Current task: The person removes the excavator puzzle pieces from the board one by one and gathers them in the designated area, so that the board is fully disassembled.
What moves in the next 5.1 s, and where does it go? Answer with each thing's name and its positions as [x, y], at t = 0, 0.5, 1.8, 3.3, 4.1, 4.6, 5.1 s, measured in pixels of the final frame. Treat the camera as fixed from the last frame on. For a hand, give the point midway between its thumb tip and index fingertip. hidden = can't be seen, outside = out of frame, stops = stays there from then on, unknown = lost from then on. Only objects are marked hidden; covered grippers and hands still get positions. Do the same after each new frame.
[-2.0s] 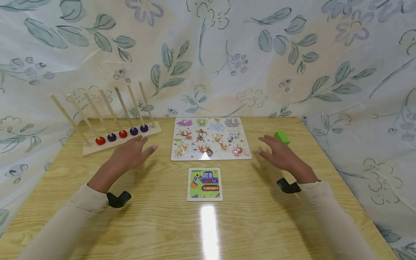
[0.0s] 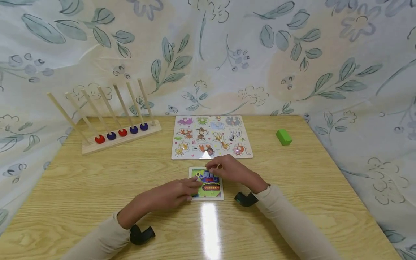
green puzzle corner piece with excavator arm: [196, 173] [196, 173] [196, 174] [196, 174] [205, 168] [217, 165] [227, 165]
right hand: [209, 170] [203, 171] [197, 171] [196, 169] [206, 163] [220, 160] [229, 160]

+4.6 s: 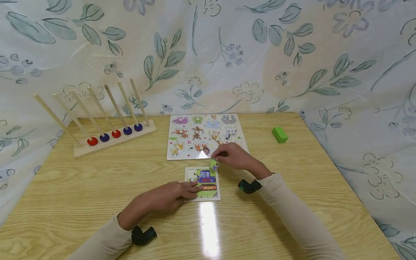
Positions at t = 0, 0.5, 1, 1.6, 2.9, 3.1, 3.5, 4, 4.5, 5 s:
green puzzle corner piece with excavator arm: [213, 165] [223, 164] [226, 166] [226, 168] hidden hidden hidden hidden hidden hidden
right hand: [216, 159] [225, 159] [226, 161] [224, 161] [205, 172] [203, 172] [200, 173] [198, 174] [198, 176] [200, 172]

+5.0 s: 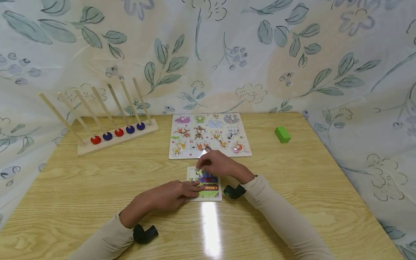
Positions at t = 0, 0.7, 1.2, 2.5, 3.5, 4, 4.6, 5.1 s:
puzzle edge piece with blue cab window: [203, 173] [203, 173] [206, 171] [231, 166] [240, 168] stops
right hand: [200, 169] [202, 172] [205, 168] [232, 161] [240, 165] [242, 165] [239, 163] [230, 166]

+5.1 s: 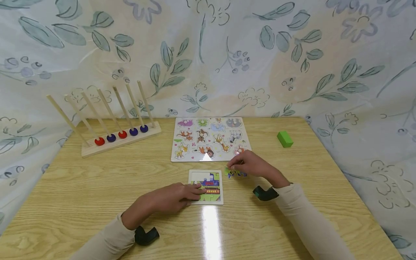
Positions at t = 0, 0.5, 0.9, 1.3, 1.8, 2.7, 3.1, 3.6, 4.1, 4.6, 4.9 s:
right hand: [231, 168] [223, 172] [218, 175] [215, 178] [213, 177] [211, 176] [213, 176] [212, 176] [214, 172] [216, 169] [220, 166]

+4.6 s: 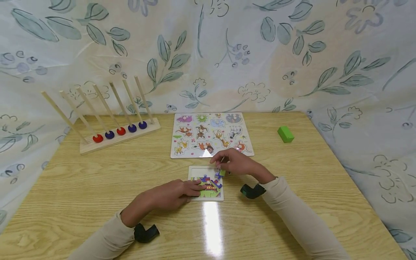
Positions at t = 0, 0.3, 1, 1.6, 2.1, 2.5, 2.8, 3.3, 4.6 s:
green and purple puzzle corner piece: [220, 172] [222, 170] [228, 167] [236, 165] [243, 164] [247, 164] [251, 162] [254, 166] [254, 169]
right hand: [216, 166] [219, 162] [227, 161] [236, 161] [242, 159] [247, 159] [251, 157] [253, 161] [244, 159]

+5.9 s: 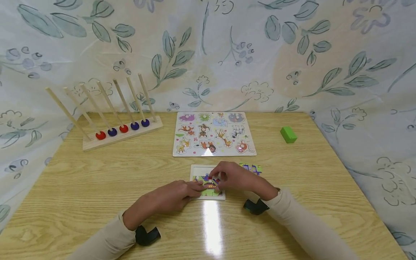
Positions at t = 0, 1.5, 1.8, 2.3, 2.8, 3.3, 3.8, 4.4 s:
right hand: [214, 184] [207, 175] [202, 175] [199, 176] stops

